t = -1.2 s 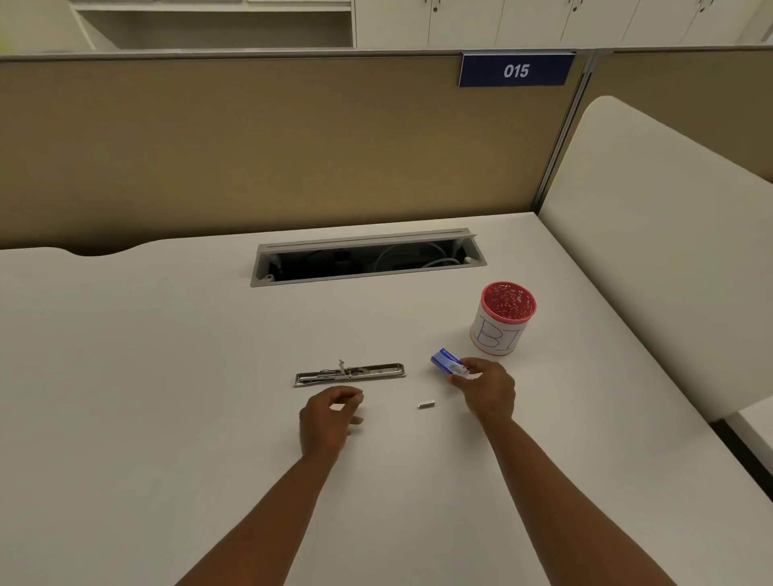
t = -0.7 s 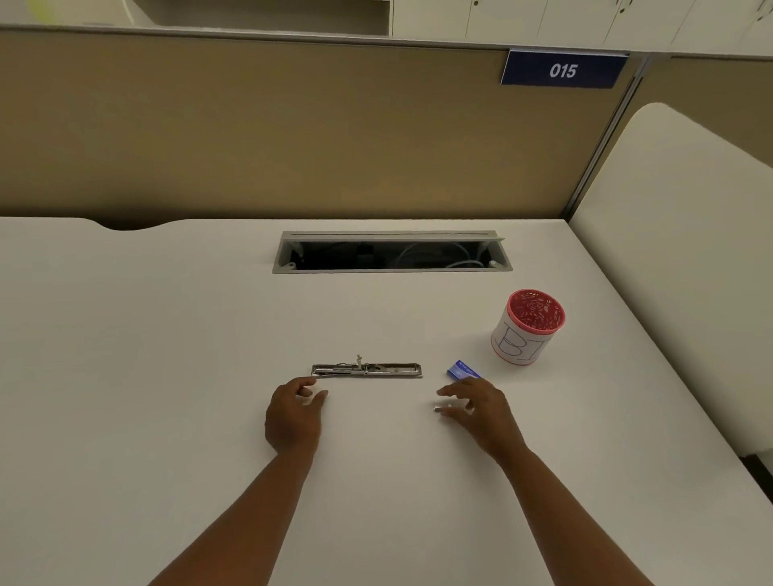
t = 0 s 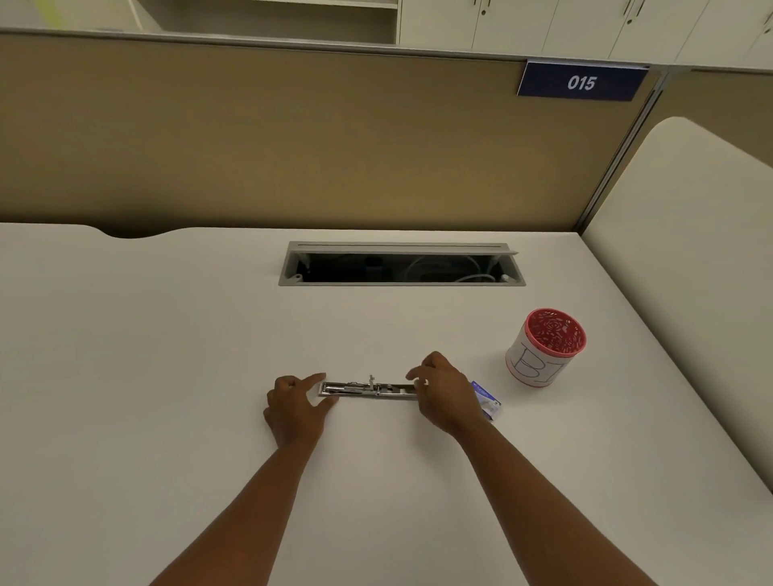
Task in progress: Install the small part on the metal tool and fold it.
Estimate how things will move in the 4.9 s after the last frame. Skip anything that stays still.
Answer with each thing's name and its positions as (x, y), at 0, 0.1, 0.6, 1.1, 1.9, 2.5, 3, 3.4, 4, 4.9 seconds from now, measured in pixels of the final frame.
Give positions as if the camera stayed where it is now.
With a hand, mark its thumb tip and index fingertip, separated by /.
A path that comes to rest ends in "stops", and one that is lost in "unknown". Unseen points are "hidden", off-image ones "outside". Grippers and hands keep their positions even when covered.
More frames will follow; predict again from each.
metal stapler: (371, 389) (371, 389) (374, 382) (401, 395) (412, 403) (399, 397) (409, 393) (406, 393) (413, 386) (415, 382)
small strip of staples: hidden hidden hidden (444, 351) (408, 361) (404, 382) (398, 383) hidden hidden hidden
left hand: (332, 394)/(320, 374) (333, 393)/(325, 376) (334, 384)/(327, 370) (350, 377)/(346, 363) (371, 389)/(362, 375) (375, 389)/(370, 376) (377, 385)/(372, 370) (379, 388)/(372, 370) (377, 394)/(374, 379) (374, 383)/(380, 375)
right hand: (419, 379)/(408, 376) (405, 393)/(407, 380) (408, 391)/(406, 383) (440, 357)/(432, 348) (411, 361)/(409, 352) (402, 379)/(402, 374) (401, 379)/(402, 373) (405, 382)/(404, 373) (424, 393)/(427, 375) (429, 387)/(406, 360)

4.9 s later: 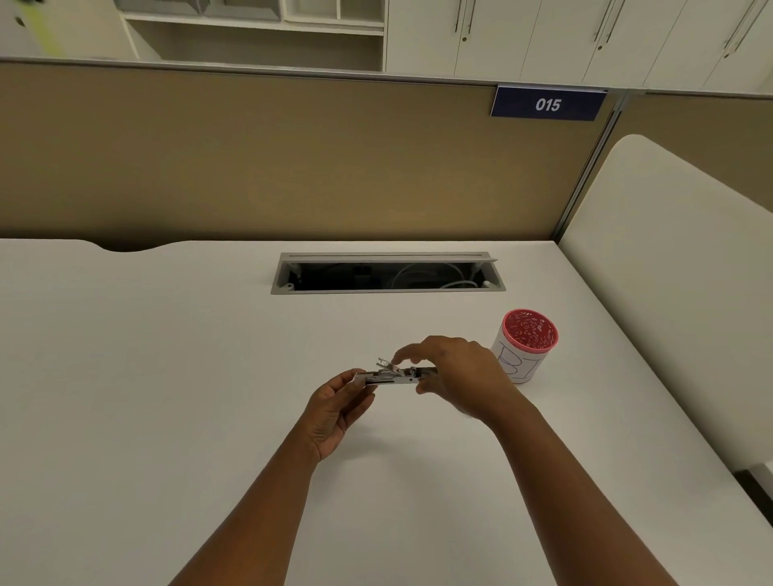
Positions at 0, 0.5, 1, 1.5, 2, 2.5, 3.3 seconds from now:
metal stapler: (399, 376) (402, 372) (400, 369) (402, 372) (395, 379) (396, 374) (386, 400)
left hand: (362, 381)/(367, 373) (354, 371)/(350, 362) (375, 373)/(376, 367) (389, 372)/(384, 342) (376, 379)/(377, 361) (371, 382)/(368, 357) (362, 414)/(360, 388)
right hand: (411, 380)/(389, 356) (441, 388)/(425, 350) (396, 371)/(398, 343) (384, 387)/(386, 358) (384, 391)/(380, 379) (406, 388)/(400, 368) (407, 410)/(398, 397)

